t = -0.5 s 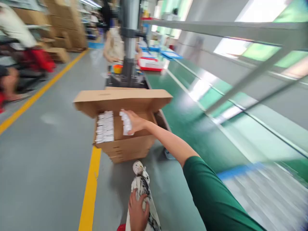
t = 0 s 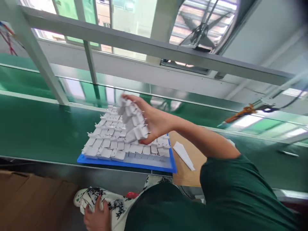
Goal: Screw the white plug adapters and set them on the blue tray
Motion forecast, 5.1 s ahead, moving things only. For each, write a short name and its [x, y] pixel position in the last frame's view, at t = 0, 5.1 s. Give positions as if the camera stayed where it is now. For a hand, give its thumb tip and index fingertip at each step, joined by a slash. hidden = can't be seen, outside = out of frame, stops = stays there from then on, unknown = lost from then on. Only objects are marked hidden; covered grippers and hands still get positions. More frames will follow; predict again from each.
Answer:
left hand: [102, 200]/[99, 195] outside
right hand: [138, 142]/[125, 96] outside

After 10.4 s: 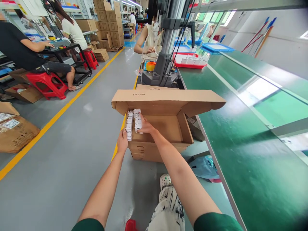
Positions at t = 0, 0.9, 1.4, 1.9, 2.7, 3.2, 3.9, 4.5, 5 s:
right hand: [137, 132]/[139, 113] outside unknown

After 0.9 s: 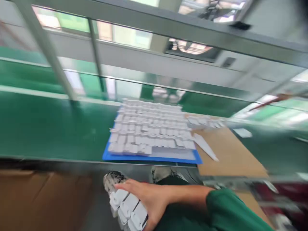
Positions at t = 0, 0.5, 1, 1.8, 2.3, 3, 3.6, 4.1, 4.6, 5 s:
row of white plug adapters: [128, 210] [262, 141] [253, 132] [307, 137] [251, 136] [273, 131] [306, 132] stops
orange hanging screwdriver tool: [265, 103] [265, 103] [265, 103] [265, 103] [265, 103] [269, 103] outside outside outside outside
white plug adapter: hidden hidden hidden hidden hidden [207, 135] [213, 146] [218, 144] [212, 145] [210, 137]
right hand: outside/[115, 183] [218, 147]/[241, 129] [210, 132]/[231, 128] [217, 143]/[228, 135] [219, 142]/[228, 135] [254, 108]/[259, 101] outside/[298, 120] [302, 126]/[295, 108] outside/[307, 112] outside

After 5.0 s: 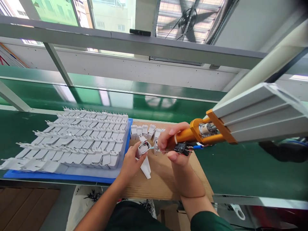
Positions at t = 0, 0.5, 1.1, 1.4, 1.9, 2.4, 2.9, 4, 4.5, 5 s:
orange hanging screwdriver tool: [195, 132] [194, 129] [193, 128] [192, 128] [194, 129] [195, 138] [200, 139] [194, 140] stops
white plug adapter: [143, 148] [144, 151] [144, 151] [144, 150] [144, 150] [150, 151] [154, 153] [153, 152] stops
left hand: [145, 153]/[142, 143] [145, 155]/[144, 143] [146, 155]/[144, 144] [145, 155]/[144, 144] [145, 155]/[143, 144] [155, 157]/[151, 146] [159, 159]/[155, 147] [158, 158]/[153, 146] stops
right hand: [167, 157]/[173, 136] [165, 151]/[172, 136] [160, 145]/[171, 135] [162, 145]/[171, 136] [163, 150]/[172, 136] [166, 157]/[174, 140] [166, 157]/[175, 141] [162, 153]/[173, 142] [162, 151]/[173, 141] [166, 161]/[175, 141]

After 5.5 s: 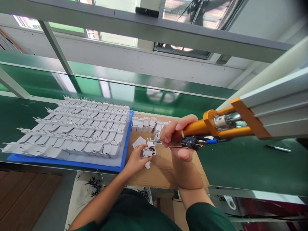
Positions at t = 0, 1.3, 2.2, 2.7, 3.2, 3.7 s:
orange hanging screwdriver tool: [209, 124] [208, 120] [204, 115] stops
white plug adapter: [149, 151] [148, 142] [149, 144] [150, 144] stops
left hand: [150, 158]/[149, 147] [152, 147]/[153, 143] [145, 144]/[145, 138] [146, 151]/[150, 147] [150, 151]/[150, 151] [149, 154]/[151, 150]
right hand: [179, 158]/[181, 130] [174, 145]/[177, 126] [172, 140]/[178, 121] [172, 138]/[176, 121] [171, 136]/[176, 122] [169, 136]/[176, 123]

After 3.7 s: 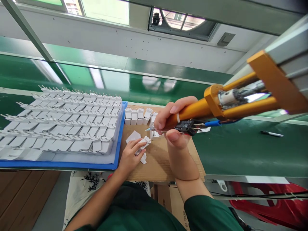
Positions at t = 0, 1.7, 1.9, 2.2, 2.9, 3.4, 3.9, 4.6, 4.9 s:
orange hanging screwdriver tool: [214, 103] hidden [179, 115] [178, 115] [199, 102] [210, 103] [213, 109] [212, 105] [214, 106]
white plug adapter: [144, 143] [26, 167] [27, 166] [31, 166] [40, 162] [32, 168] stops
white plug adapter: hidden [150, 134] [150, 134] [150, 134] [150, 134] [150, 134] [151, 139] [149, 141] [148, 139]
left hand: [144, 148]/[147, 144] [61, 162]/[52, 155] [62, 163]/[51, 156] [63, 162]/[54, 155] [63, 161]/[57, 155] [146, 151]/[139, 134] [154, 147]/[153, 134] [148, 145]/[148, 138] [149, 144]/[147, 134]

